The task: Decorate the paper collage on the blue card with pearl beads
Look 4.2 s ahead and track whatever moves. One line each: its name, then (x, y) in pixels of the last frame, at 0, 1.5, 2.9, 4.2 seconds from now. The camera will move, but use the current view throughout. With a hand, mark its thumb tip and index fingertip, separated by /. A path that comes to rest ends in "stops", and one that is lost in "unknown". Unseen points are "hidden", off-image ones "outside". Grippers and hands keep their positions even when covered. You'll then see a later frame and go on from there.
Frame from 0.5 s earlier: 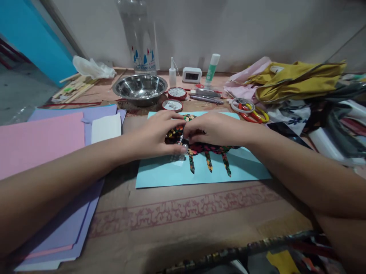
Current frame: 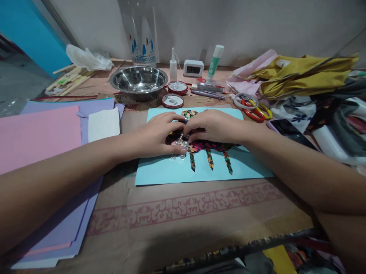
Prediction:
left hand: (186, 153)/(188, 134) (188, 153)/(190, 131) (177, 117)/(175, 117) (169, 120)/(172, 120)
right hand: (188, 138)/(184, 140) (193, 102)/(186, 106) (177, 87)/(176, 87) (170, 98)/(165, 99)

